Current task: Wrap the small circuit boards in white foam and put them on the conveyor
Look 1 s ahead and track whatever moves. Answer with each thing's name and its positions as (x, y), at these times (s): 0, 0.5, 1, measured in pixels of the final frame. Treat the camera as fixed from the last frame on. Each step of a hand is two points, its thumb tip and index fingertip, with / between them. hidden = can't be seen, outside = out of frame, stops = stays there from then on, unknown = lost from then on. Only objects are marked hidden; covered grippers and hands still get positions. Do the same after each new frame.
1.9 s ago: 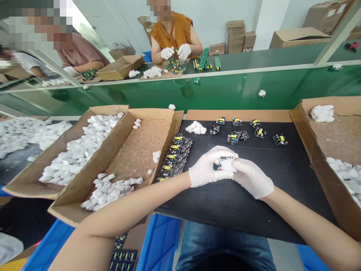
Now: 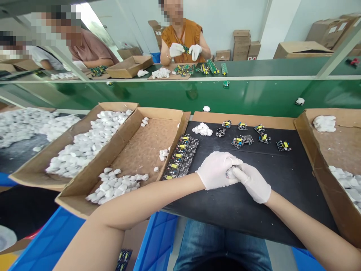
small circuit board with white foam: (232, 172) (245, 130) hidden
left hand: (239, 176)/(241, 164) (232, 164)/(227, 145) (232, 163)/(228, 145)
right hand: (231, 167)/(232, 176) (242, 128)/(241, 127) (248, 105)/(251, 103)

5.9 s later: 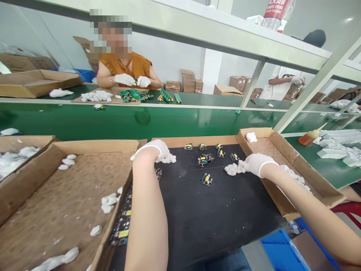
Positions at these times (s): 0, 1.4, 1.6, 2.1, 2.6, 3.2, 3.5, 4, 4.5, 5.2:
small circuit board: (207, 180) (207, 180) (207, 180) (207, 180) (207, 180) (210, 178) (206, 171) (208, 168) (212, 167) (212, 168)
white foam piece: hidden hidden hidden hidden (202, 161) hidden hidden hidden (217, 168) (214, 172)
right hand: (240, 164)/(246, 168) (239, 156)/(236, 158) (218, 159)/(212, 163) (165, 165)/(173, 163) (201, 156)/(201, 161) (221, 159)/(215, 154) (221, 159)/(217, 154) (210, 170)/(204, 159) (214, 169)/(211, 171) (218, 165)/(211, 170)

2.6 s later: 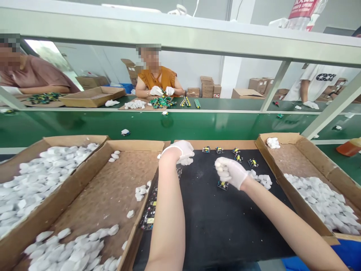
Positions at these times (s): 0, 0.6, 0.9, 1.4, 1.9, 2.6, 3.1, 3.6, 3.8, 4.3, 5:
small circuit board: (223, 184) (226, 183) (222, 175) (225, 173) (229, 172) (229, 173) (230, 178) stops
white foam piece: (219, 165) hidden hidden hidden (234, 173) (231, 177) (228, 179) (233, 181) stops
right hand: (218, 160)/(217, 165) (238, 165)/(232, 158) (238, 164)/(234, 159) (226, 174)/(221, 163) (231, 174)/(227, 176) (235, 170)/(228, 175) (233, 175)/(229, 182) (234, 174)/(234, 189) (229, 178)/(229, 185) (233, 175)/(228, 182) (231, 173)/(226, 183)

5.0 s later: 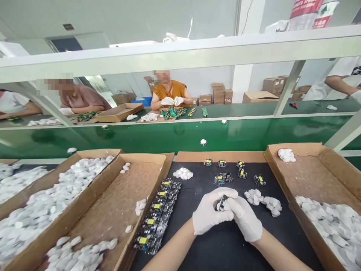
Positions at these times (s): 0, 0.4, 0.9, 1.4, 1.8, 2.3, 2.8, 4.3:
left hand: (235, 219)/(236, 196) (235, 223)/(236, 199) (235, 225)/(235, 200) (232, 214)/(236, 198) (229, 209)/(232, 195) (227, 215)/(229, 193) (236, 228)/(231, 193) (237, 223)/(231, 198)
right hand: (224, 197)/(220, 207) (223, 204)/(223, 213) (223, 208)/(225, 215) (223, 203)/(223, 211) (225, 206)/(227, 216) (227, 200)/(222, 211) (228, 207)/(220, 209) (227, 210)/(222, 215)

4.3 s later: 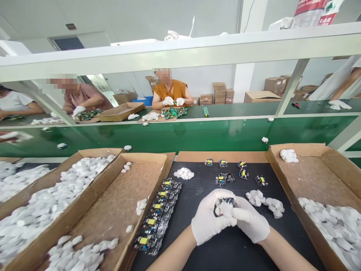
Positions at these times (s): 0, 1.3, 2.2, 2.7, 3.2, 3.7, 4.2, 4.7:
white foam piece: (226, 209) (226, 205) (225, 207) (225, 206) (224, 205) (223, 207) (222, 203) (223, 203)
left hand: (239, 225)/(233, 200) (221, 196)/(229, 195) (231, 215)/(234, 196) (232, 216)/(234, 196) (231, 219)/(233, 194) (234, 225)/(234, 197) (225, 204)/(227, 191) (226, 203)/(227, 195)
right hand: (229, 212)/(224, 217) (228, 197)/(227, 212) (226, 200)/(225, 213) (223, 201)/(222, 215) (223, 203)/(221, 214) (223, 207)/(220, 215) (220, 206)/(217, 209) (219, 203)/(221, 208)

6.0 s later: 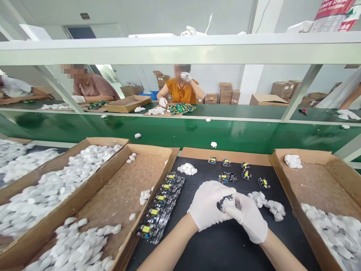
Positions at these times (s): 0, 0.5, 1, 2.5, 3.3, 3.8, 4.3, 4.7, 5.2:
small circuit board: (227, 203) (228, 190) hidden (270, 154) hidden hidden hidden hidden hidden
white foam piece: (228, 205) (228, 193) hidden (270, 152) hidden hidden hidden hidden hidden
clump of white foam pieces: (267, 205) (267, 205) (267, 205) (259, 202) (243, 203) stops
small circuit board: (223, 178) (223, 178) (223, 178) (223, 182) (213, 190) (213, 190) (213, 190) hidden hidden
white foam piece: hidden hidden hidden hidden hidden hidden (185, 168) (219, 180) (228, 188)
left hand: (234, 209)/(236, 195) (230, 203)/(226, 173) (217, 189)/(207, 172) (215, 185)/(216, 182) (192, 173)/(193, 163) (192, 171)/(192, 172) (187, 165)/(189, 164) (223, 183)/(220, 178) (224, 188)/(231, 185)
right hand: (222, 205)/(227, 208) (224, 193)/(227, 193) (242, 146)/(246, 146) (262, 203)/(255, 199) (243, 198)/(247, 200) (242, 194)/(244, 192) (238, 187)/(235, 191) (233, 190)/(228, 179) (230, 195)/(231, 185)

